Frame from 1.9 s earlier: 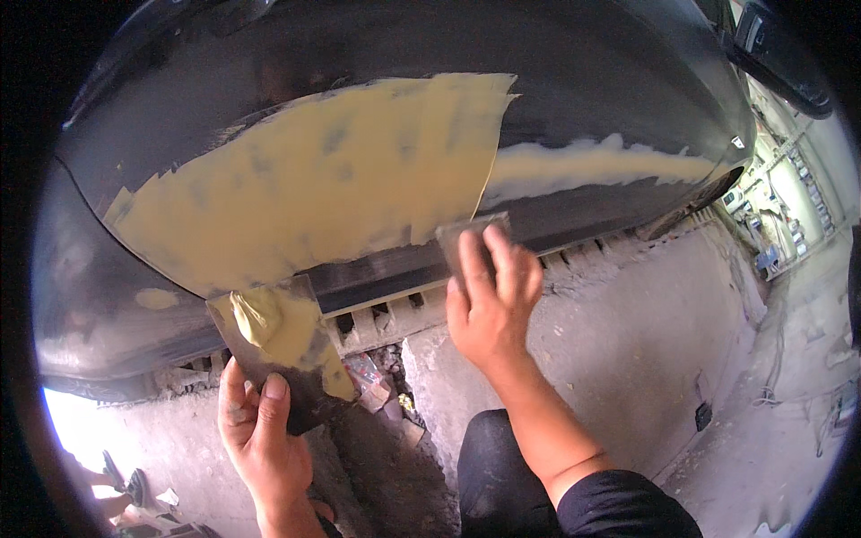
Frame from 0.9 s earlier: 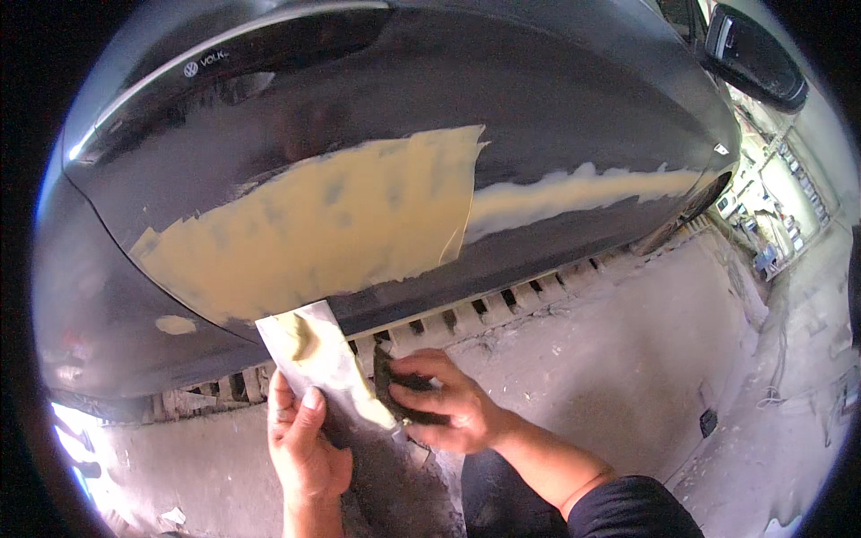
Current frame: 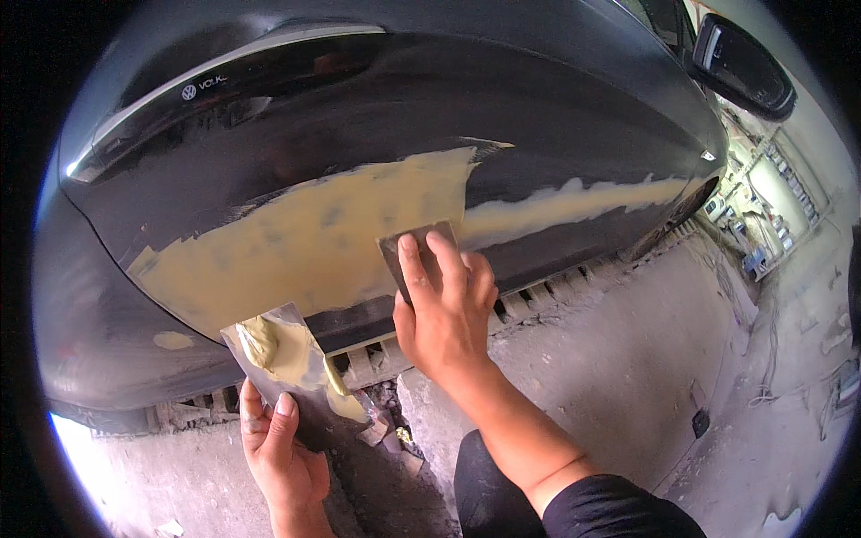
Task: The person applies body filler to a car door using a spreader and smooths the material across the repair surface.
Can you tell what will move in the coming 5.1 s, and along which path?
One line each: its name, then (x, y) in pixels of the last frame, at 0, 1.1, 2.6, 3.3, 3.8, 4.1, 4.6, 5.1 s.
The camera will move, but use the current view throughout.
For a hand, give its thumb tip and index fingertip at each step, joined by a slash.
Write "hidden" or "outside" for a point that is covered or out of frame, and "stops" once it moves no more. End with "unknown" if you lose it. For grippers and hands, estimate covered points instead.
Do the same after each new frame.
metal plate with a mound of yellow filler: (293, 375) (298, 384) (316, 391) (319, 391) (340, 378) (333, 378) (316, 380) (315, 383)
dark rectangular filler spreader: (422, 264) (445, 296) (481, 273) (476, 272) (430, 401) (420, 371) (526, 211) (523, 192)
left hand: (283, 400)/(263, 358) (289, 408)/(269, 367) (305, 410)/(286, 369) (306, 410)/(287, 369) (328, 400)/(311, 359) (332, 400)/(306, 361) (318, 405)/(287, 365) (317, 408)/(288, 367)
right hand: (410, 303)/(407, 243) (435, 318)/(432, 287) (452, 290)/(488, 263) (445, 287)/(483, 255) (434, 434)/(415, 391) (420, 419)/(410, 379) (505, 243)/(519, 195) (501, 223)/(513, 175)

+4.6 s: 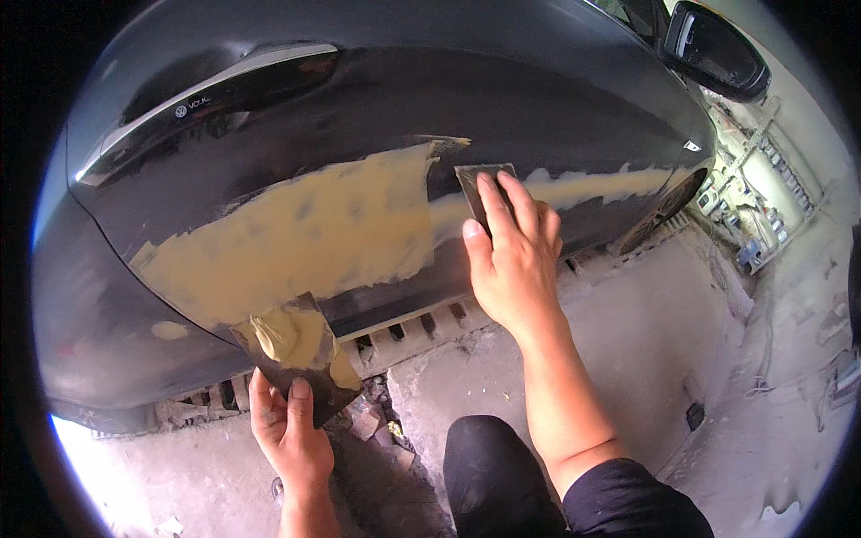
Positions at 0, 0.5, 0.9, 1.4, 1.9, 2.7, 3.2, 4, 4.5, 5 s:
dark rectangular filler spreader: (491, 200) (486, 182) (478, 191) (461, 217) (458, 258) (466, 196) (430, 279) (495, 178) (414, 283) (478, 223)
right hand: (473, 231)/(484, 185) (467, 212)/(476, 167) (459, 220)/(467, 173) (444, 250)/(445, 201) (438, 279)/(440, 245) (444, 234)/(453, 180) (413, 300)/(414, 267) (464, 214)/(479, 163) (399, 305)/(399, 268) (450, 254)/(472, 209)

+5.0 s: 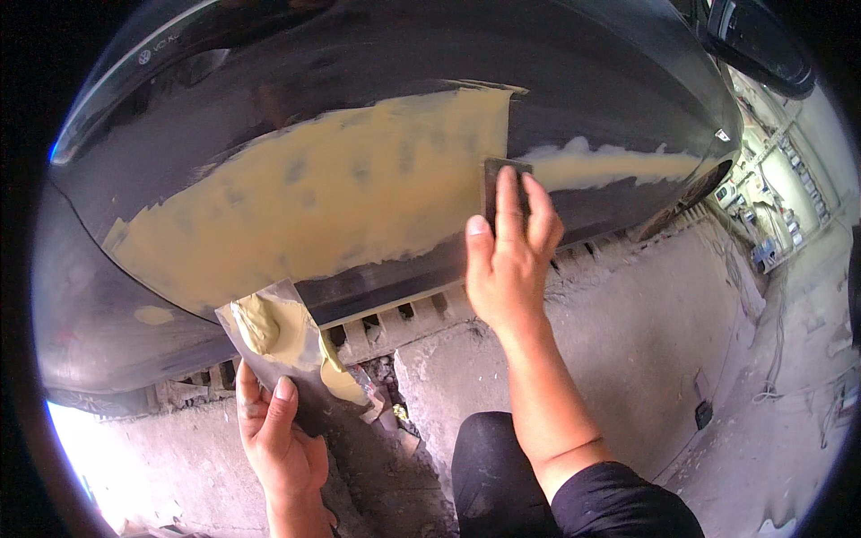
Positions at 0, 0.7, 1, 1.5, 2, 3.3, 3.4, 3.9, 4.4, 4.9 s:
metal plate with a mound of yellow filler: (291, 356) (286, 361) (287, 357) (274, 358) (278, 356) (294, 366) (333, 376) (316, 376) (392, 378) (379, 400)
dark rectangular filler spreader: (507, 196) (498, 227) (394, 280) (460, 240) (406, 259) (474, 353) (467, 410) (480, 388) (437, 389) (442, 371)
left hand: (284, 383)/(263, 335) (278, 386)/(257, 337) (278, 382)/(258, 335) (268, 386)/(244, 336) (271, 384)/(247, 334) (286, 391)/(273, 342) (318, 393)/(314, 346) (315, 409)/(286, 348) (390, 425)/(388, 377) (359, 414)/(359, 377)
right hand: (473, 230)/(502, 180) (472, 241)/(502, 212) (374, 300)/(400, 262) (433, 285)/(450, 230) (383, 287)/(390, 240) (493, 365)/(460, 333) (488, 409)/(443, 378) (485, 385)/(464, 355) (454, 392)/(450, 347) (481, 409)/(431, 407)

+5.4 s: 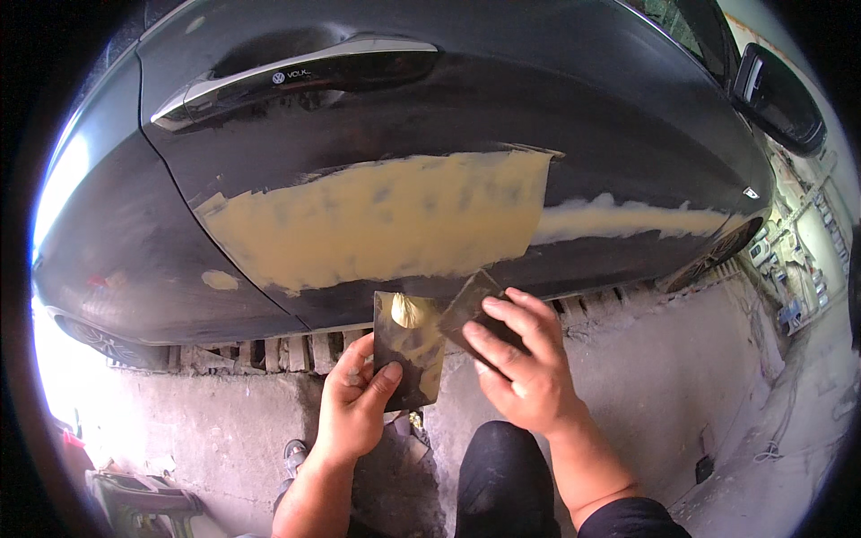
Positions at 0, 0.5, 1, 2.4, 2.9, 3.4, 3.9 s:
metal plate with a mound of yellow filler: (408, 350) (364, 333) (370, 335) (370, 334) (382, 338) (407, 348) (389, 337)
dark rectangular filler spreader: (484, 319) (574, 252) (573, 196) (546, 258) (530, 278) (465, 371) (564, 184)
left hand: (396, 365)/(394, 330) (351, 363)/(341, 326) (359, 360)/(349, 322) (359, 350)/(347, 313) (370, 356)/(361, 319) (399, 365)/(390, 325) (380, 351)/(372, 315)
right hand: (487, 358)/(471, 326) (557, 279)/(567, 235) (558, 228)/(568, 183) (525, 276)/(538, 241) (510, 294)/(523, 265) (460, 407)/(452, 375) (549, 221)/(563, 169)

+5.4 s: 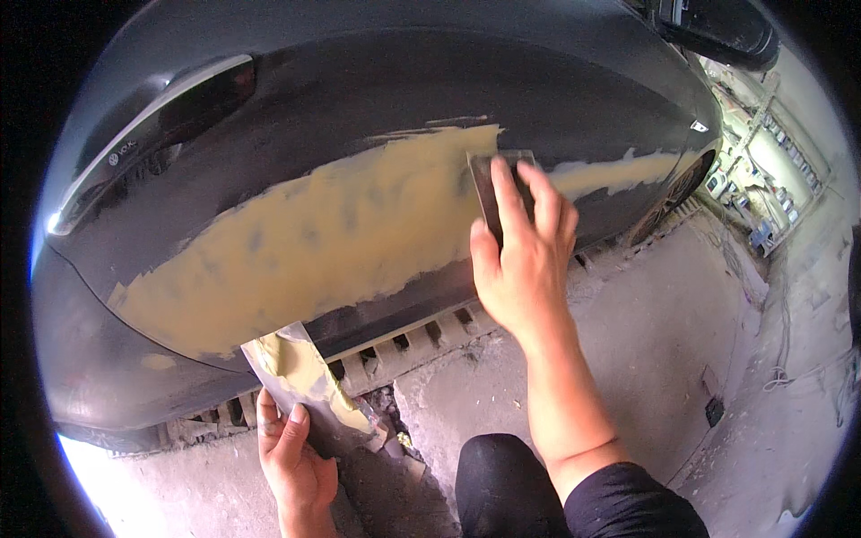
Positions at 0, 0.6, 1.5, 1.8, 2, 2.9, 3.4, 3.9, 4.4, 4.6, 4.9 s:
metal plate with a mound of yellow filler: (307, 390) (301, 394) (300, 403) (301, 398) (299, 402) (319, 401) (320, 402) (319, 403) (311, 400) stops
dark rectangular filler spreader: (504, 194) (441, 293) (514, 160) (428, 243) (514, 211) (492, 272) (453, 283) (429, 292) (403, 392) (533, 187) (469, 217)
left hand: (299, 410)/(281, 371) (293, 416)/(274, 376) (295, 423)/(274, 380) (293, 420)/(272, 378) (294, 422)/(273, 379) (314, 420)/(295, 381) (310, 420)/(290, 380) (311, 422)/(292, 382) (306, 420)/(286, 378) stops
right hand: (476, 236)/(489, 172) (427, 314)/(430, 281) (486, 197)/(515, 143) (413, 282)/(424, 222) (494, 238)/(515, 182) (473, 295)/(486, 252) (437, 307)/(447, 270) (411, 306)/(439, 269) (418, 415)/(396, 386) (513, 219)/(540, 164) (447, 250)/(467, 191)

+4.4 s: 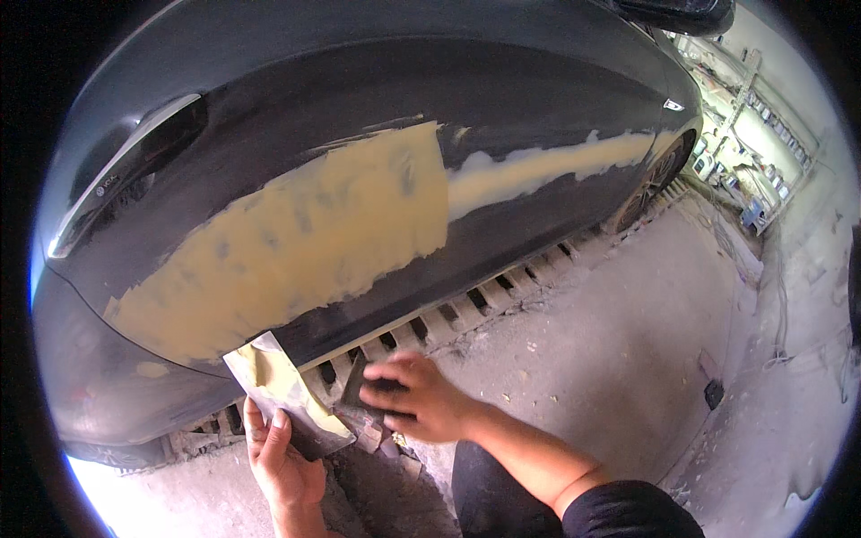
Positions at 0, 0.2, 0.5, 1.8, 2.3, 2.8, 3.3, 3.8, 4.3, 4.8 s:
metal plate with a mound of yellow filler: (287, 395) (282, 396) (285, 393) (287, 404) (349, 391) (348, 413) (308, 386) (294, 389) (304, 393) (306, 393)
dark rectangular filler spreader: (374, 386) (481, 179) (422, 214) (417, 430) (386, 383) (402, 332) (394, 336) (472, 162) (431, 174) (442, 182)
left hand: (282, 414)/(264, 377) (275, 414)/(259, 377) (279, 411)/(262, 374) (298, 436)/(268, 383) (353, 431)/(355, 402) (335, 431)/(326, 391) (302, 422)/(287, 396) (293, 415)/(272, 384) (302, 410)/(283, 379) (303, 410)/(287, 381)
right hand: (391, 408)/(366, 381) (465, 211)/(486, 156) (405, 248)/(418, 189) (431, 423)/(424, 390) (417, 389)/(400, 344) (434, 360)/(392, 332) (423, 363)/(394, 335) (469, 200)/(466, 150) (430, 215)/(425, 160) (438, 219)/(436, 165)

